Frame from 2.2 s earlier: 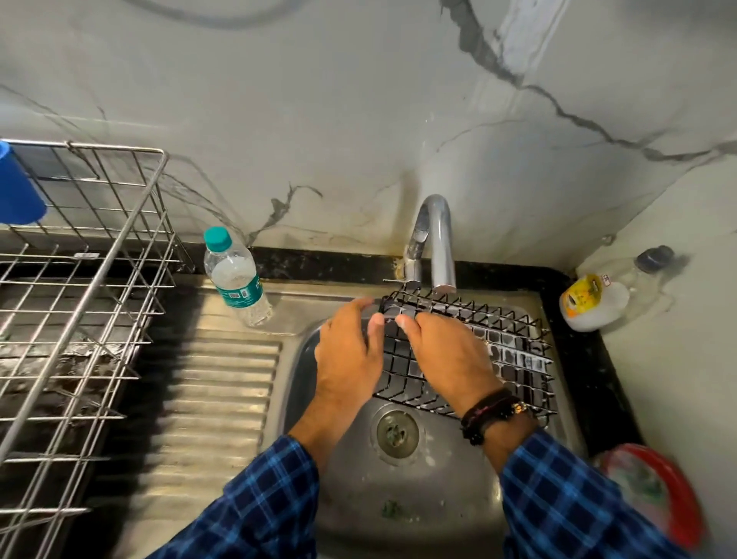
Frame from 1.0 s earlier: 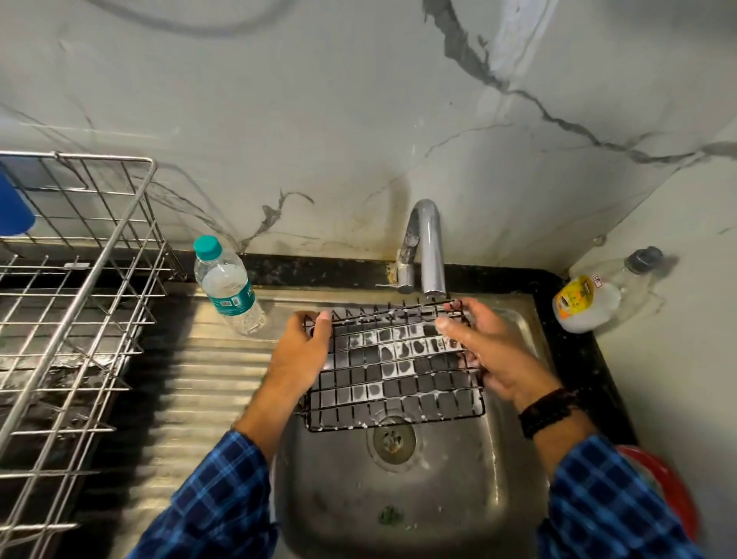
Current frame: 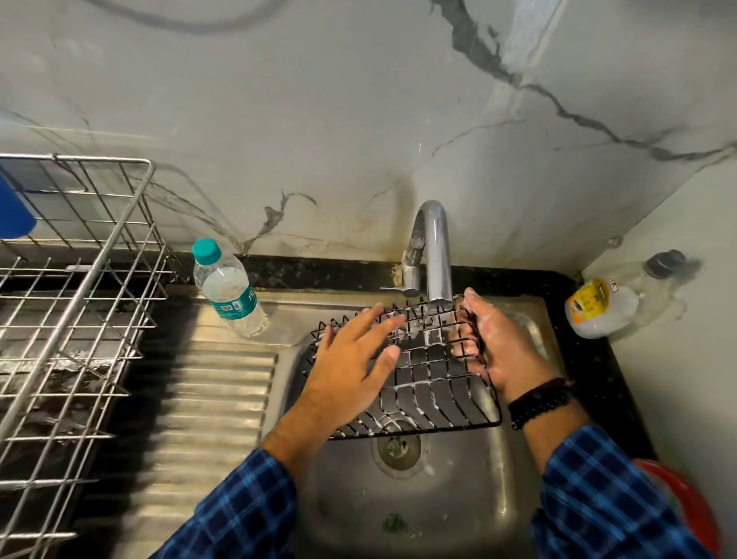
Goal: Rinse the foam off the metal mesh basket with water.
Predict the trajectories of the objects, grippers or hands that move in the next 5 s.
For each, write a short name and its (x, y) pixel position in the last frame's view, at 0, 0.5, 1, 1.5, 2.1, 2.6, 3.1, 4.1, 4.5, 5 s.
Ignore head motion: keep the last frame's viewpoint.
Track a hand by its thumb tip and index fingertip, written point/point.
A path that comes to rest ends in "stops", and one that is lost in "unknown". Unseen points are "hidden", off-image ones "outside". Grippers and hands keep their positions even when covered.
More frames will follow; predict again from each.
black wire mesh basket: (403, 371) (414, 376) (399, 369) (426, 353) (452, 337) (464, 330) (471, 359) (421, 347) (423, 313) (429, 311)
left hand: (396, 344)/(402, 310) (391, 328)/(377, 342) (409, 289)/(384, 311) (421, 286)/(412, 297) (436, 285)/(431, 283) (455, 281)/(440, 280) (452, 296)/(462, 300) (381, 304)/(373, 351) (367, 265)/(362, 315) (347, 256)/(354, 302)
right hand: (461, 290)/(460, 314) (473, 286)/(470, 318) (426, 321)/(435, 295) (428, 364)/(425, 336) (433, 350)/(443, 330) (389, 381)/(406, 358) (403, 347)/(416, 342) (416, 384)/(408, 373) (394, 337)/(397, 290) (404, 347)/(432, 296)

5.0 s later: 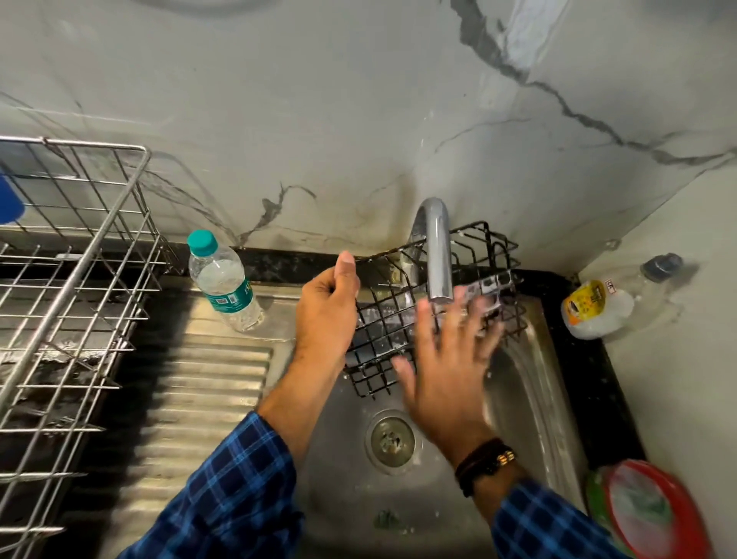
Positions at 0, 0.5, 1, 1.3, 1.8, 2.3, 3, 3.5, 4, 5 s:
black wire mesh basket: (428, 309) (419, 318) (410, 315) (437, 294) (467, 289) (460, 268) (436, 308) (431, 326) (424, 343) (453, 374)
left hand: (347, 251)/(353, 298) (349, 258)/(341, 310) (332, 265)/(331, 313) (370, 238)/(363, 290) (406, 236)/(402, 282) (387, 213)/(393, 258) (364, 245)/(367, 269) (372, 282)/(361, 324) (390, 322)/(374, 362) (428, 315)/(424, 325)
right hand: (402, 345)/(432, 294) (423, 348)/(449, 317) (432, 349)/(486, 309) (362, 403)/(379, 343) (411, 353)/(409, 331) (420, 372)/(419, 314) (455, 361)/(479, 314) (530, 317)/(506, 329) (521, 309)/(518, 284) (434, 327)/(424, 331)

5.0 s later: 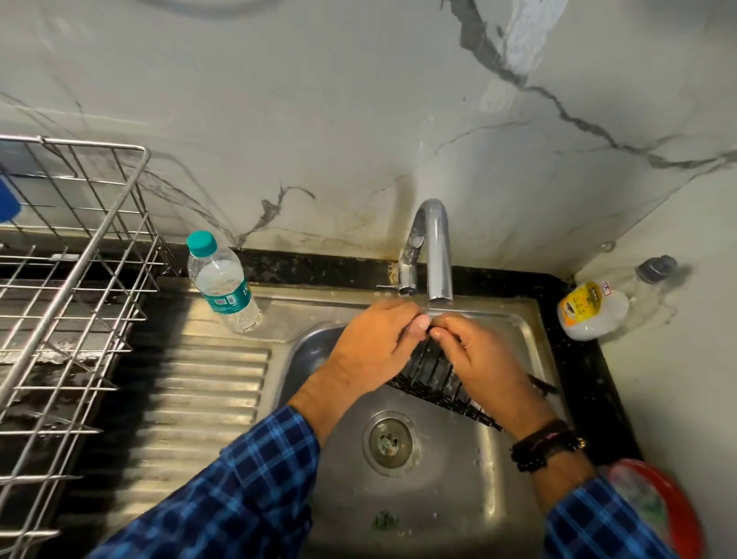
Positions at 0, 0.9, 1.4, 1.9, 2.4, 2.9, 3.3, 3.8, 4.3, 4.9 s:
black wire mesh basket: (451, 375) (427, 363) (420, 350) (407, 364) (409, 401) (388, 397) (387, 384) (381, 354) (375, 351) (366, 352)
left hand: (426, 315)/(422, 326) (446, 319)/(417, 324) (432, 301)/(417, 308) (454, 370)/(437, 361) (441, 386)/(448, 371) (440, 332)/(426, 320) (409, 323)/(403, 310) (380, 300)/(367, 286) (370, 269)/(329, 298) (336, 263)/(316, 302)
right hand: (433, 328)/(423, 332) (460, 329)/(454, 335) (499, 287)/(495, 278) (505, 308)/(495, 312) (471, 357)/(456, 361) (449, 357)/(433, 355) (445, 350)/(430, 331) (466, 279)/(444, 289) (474, 314)/(429, 342) (463, 332)/(421, 328)

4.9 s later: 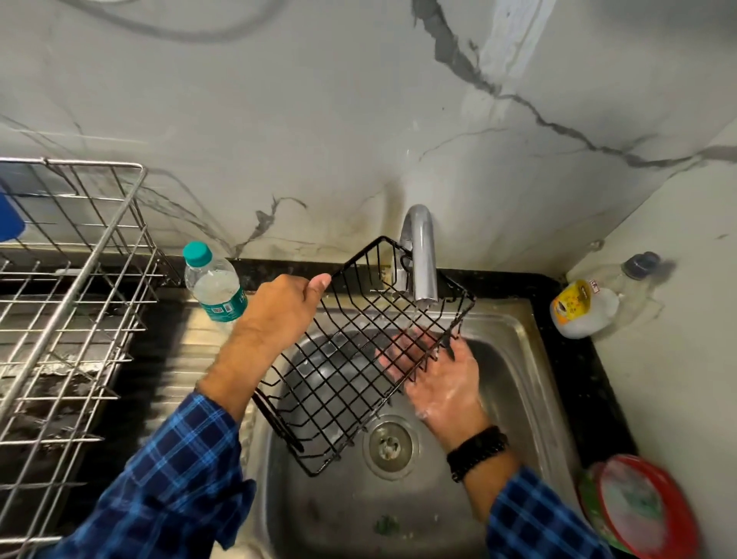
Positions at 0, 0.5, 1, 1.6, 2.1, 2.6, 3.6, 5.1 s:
black wire mesh basket: (359, 355) (367, 340) (356, 356) (387, 348) (404, 381) (410, 416) (401, 415) (366, 309)
left hand: (327, 269)/(309, 307) (308, 288)/(315, 324) (283, 340)/(296, 369) (326, 326)/(329, 367) (341, 351)/(346, 389) (346, 378)/(350, 418) (352, 385)/(349, 427) (321, 334)/(344, 368)
right hand: (455, 333)/(414, 331) (443, 328)/(408, 322) (414, 314)/(407, 291) (435, 353)/(432, 325) (444, 317)/(448, 294) (461, 342)/(447, 342) (389, 374)/(381, 340) (382, 374)/(400, 335)

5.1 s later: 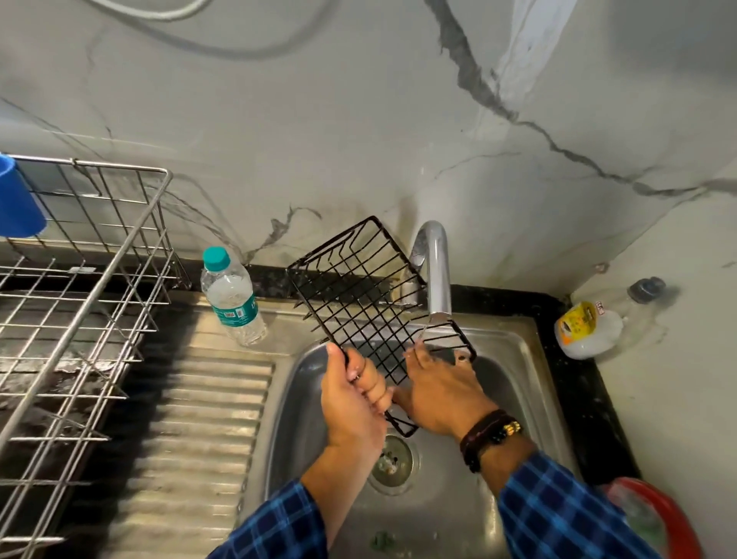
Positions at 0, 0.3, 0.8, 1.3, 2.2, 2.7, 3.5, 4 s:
black wire mesh basket: (378, 320) (381, 324) (395, 327) (404, 341) (466, 397) (437, 452) (452, 475) (430, 461)
left hand: (332, 344)/(355, 379) (332, 350)/(356, 389) (347, 347)/(364, 388) (346, 353)/(361, 395) (408, 370)/(401, 413) (386, 412)/(376, 455) (394, 422)/(386, 465) (376, 418)/(374, 458)
right hand: (389, 386)/(407, 348) (399, 416)/(396, 421) (399, 388)/(411, 363) (392, 370)/(379, 368) (425, 403)/(413, 368) (412, 381)/(436, 358) (410, 381)/(396, 383) (432, 351)/(429, 352)

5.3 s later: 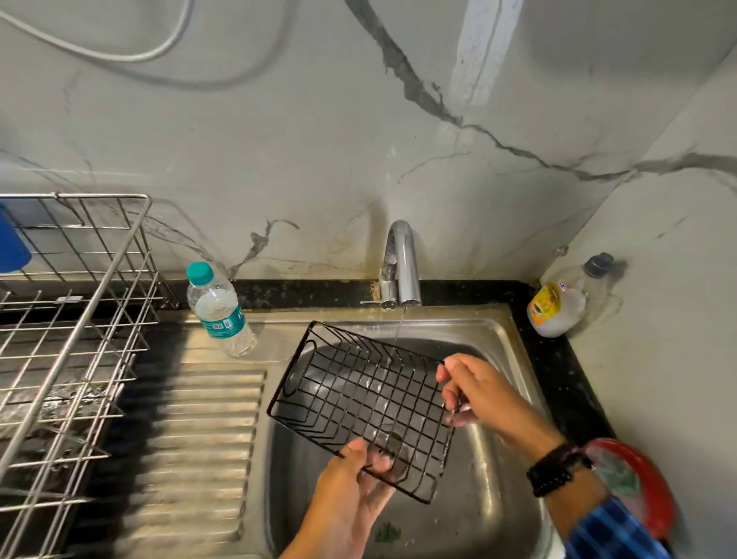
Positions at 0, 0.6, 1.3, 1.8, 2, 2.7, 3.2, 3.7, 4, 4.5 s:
black wire mesh basket: (366, 406) (396, 387) (415, 408) (414, 382) (401, 373) (435, 374) (431, 372) (407, 343) (411, 340) (426, 346)
left hand: (367, 449)/(374, 445) (327, 367)/(322, 379) (353, 421)/(344, 420) (336, 419)/(340, 410) (329, 417)/(337, 415) (369, 380)/(374, 371) (364, 376)/(366, 362) (348, 359)/(349, 350) (355, 351)/(354, 340) (367, 354)/(365, 344)
right hand: (448, 359)/(436, 381) (456, 328)/(447, 342) (381, 366)/(381, 372) (398, 344)/(402, 349) (383, 348)/(378, 350) (409, 328)/(396, 323) (370, 369)/(358, 376) (411, 351)/(434, 342) (365, 374)/(378, 356) (374, 386)/(393, 384)

